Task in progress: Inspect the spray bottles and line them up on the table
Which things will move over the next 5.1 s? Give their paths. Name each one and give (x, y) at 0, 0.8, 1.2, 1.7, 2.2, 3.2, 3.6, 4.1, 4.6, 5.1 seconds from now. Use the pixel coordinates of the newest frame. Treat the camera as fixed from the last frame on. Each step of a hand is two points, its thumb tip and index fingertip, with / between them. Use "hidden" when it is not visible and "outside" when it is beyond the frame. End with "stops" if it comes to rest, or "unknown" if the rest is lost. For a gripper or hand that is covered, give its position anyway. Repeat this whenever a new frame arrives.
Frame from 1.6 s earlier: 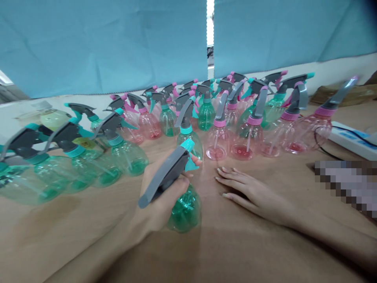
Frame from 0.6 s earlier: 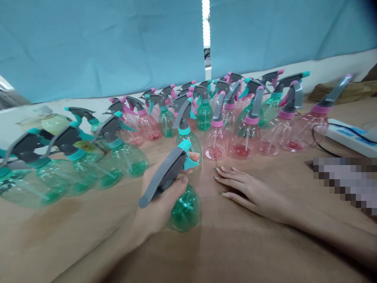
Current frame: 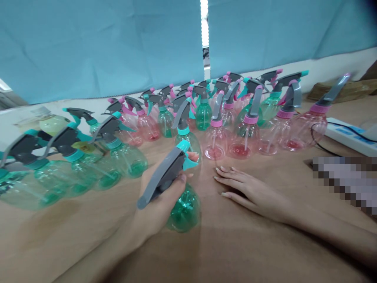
green spray bottle with grey and teal trigger: (181, 198) (182, 198) (182, 198) (182, 200) (182, 202) (152, 162) (154, 154) (154, 152) (153, 148) (153, 148)
left hand: (187, 174)/(195, 160) (188, 175)/(198, 164) (187, 173)/(194, 165) (186, 171)/(191, 169) (195, 171)/(194, 156) (146, 217)/(151, 208) (146, 216)/(152, 209) (146, 214)/(152, 208) (145, 209)/(149, 206) (143, 207)/(148, 204)

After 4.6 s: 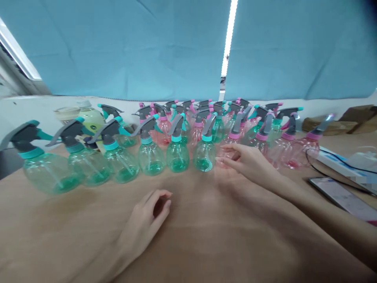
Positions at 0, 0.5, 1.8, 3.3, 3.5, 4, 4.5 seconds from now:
green spray bottle with grey and teal trigger: (205, 149) (206, 149) (234, 204) (218, 192) (216, 188) (217, 188) hidden
left hand: (170, 201)/(172, 199) (167, 198)/(170, 198) (258, 174)/(249, 164) (221, 175)/(227, 166) (219, 172)/(226, 154) (224, 170)/(227, 157) unknown
right hand: (220, 159)/(219, 151) (200, 156)/(208, 140) (220, 227)/(220, 181) (234, 195)/(225, 180) stops

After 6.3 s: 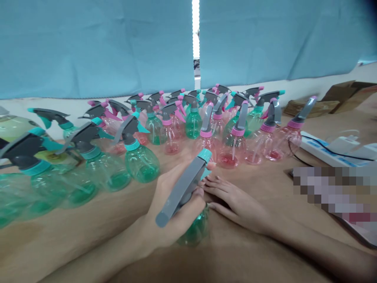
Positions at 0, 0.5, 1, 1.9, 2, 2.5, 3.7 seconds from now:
left hand: (200, 193)/(216, 171) (200, 195)/(214, 179) (197, 195)/(201, 195) (203, 186)/(213, 170) (203, 186)/(213, 170) (203, 187)/(214, 169) (201, 187)/(201, 186)

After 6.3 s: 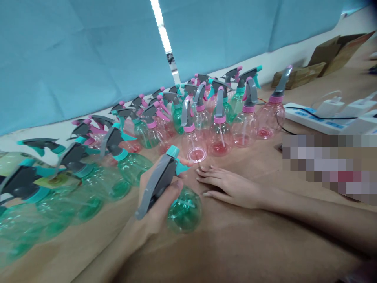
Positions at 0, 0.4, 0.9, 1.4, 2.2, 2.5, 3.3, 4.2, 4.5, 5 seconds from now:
green spray bottle with grey and teal trigger: (181, 201) (182, 201) (182, 202) (182, 202) (181, 203) (181, 203) (162, 182) (161, 157) (158, 158) (158, 152)
left hand: (181, 178)/(186, 174) (183, 177)/(187, 166) (185, 176)/(191, 168) (183, 179)/(183, 177) (181, 182)/(179, 184) (183, 182)/(186, 168) (163, 159)/(168, 150) (153, 146)/(144, 131) (143, 154)/(139, 135) (162, 173)/(166, 149)
right hand: (206, 196)/(195, 180) (206, 197)/(196, 180) (206, 196)/(196, 180) (205, 197)/(196, 180) (206, 197)/(197, 179) (206, 197)/(196, 180) (185, 207)/(174, 174) (159, 169)/(160, 146) (156, 168)/(157, 142) (185, 152)/(187, 144)

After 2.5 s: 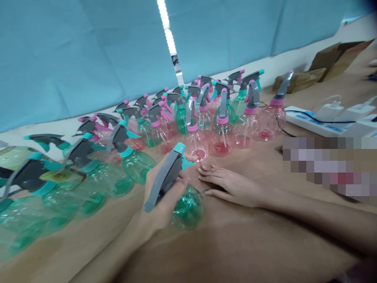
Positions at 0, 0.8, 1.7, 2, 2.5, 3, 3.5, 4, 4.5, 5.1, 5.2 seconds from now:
green spray bottle with grey and teal trigger: (184, 199) (165, 180) (163, 156) (160, 156) (161, 151) stops
pink spray bottle with grey and pink trigger: (196, 141) (196, 141) (196, 141) (196, 141) (196, 141) (194, 142) (196, 171) (188, 201) (189, 201) (190, 198) (192, 197)
left hand: (187, 178)/(190, 164) (167, 156)/(172, 148) (158, 143)/(149, 128) (149, 150)/(145, 132) (169, 168)/(171, 146) (186, 171)/(187, 154) (196, 166)/(185, 140) (194, 170)/(193, 149) (193, 175)/(204, 162) (188, 175)/(193, 174) (190, 175)/(194, 172)
right hand: (207, 195)/(198, 178) (188, 202)/(178, 170) (162, 167)/(163, 144) (159, 166)/(161, 140) (189, 150)/(190, 142) (188, 145)/(196, 129) (188, 182)/(197, 157) (178, 225)/(183, 180) (213, 178)/(209, 170) (213, 197)/(205, 171) (213, 196)/(204, 172)

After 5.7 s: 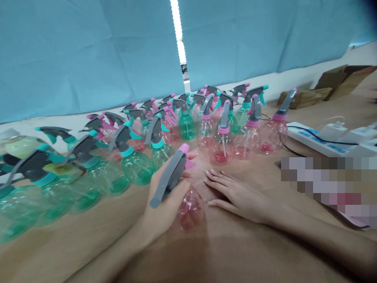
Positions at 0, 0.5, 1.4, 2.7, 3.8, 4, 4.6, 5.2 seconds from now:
pink spray bottle with grey and pink trigger: (187, 200) (181, 201) (175, 203) (175, 205) (178, 205) (177, 205) (176, 205) (173, 205)
left hand: (189, 177)/(192, 158) (189, 179)/(195, 158) (189, 182)/(194, 167) (187, 182)/(190, 180) (190, 182)/(194, 178) (190, 182)/(194, 180) (188, 183)/(188, 184) (184, 183)/(178, 187)

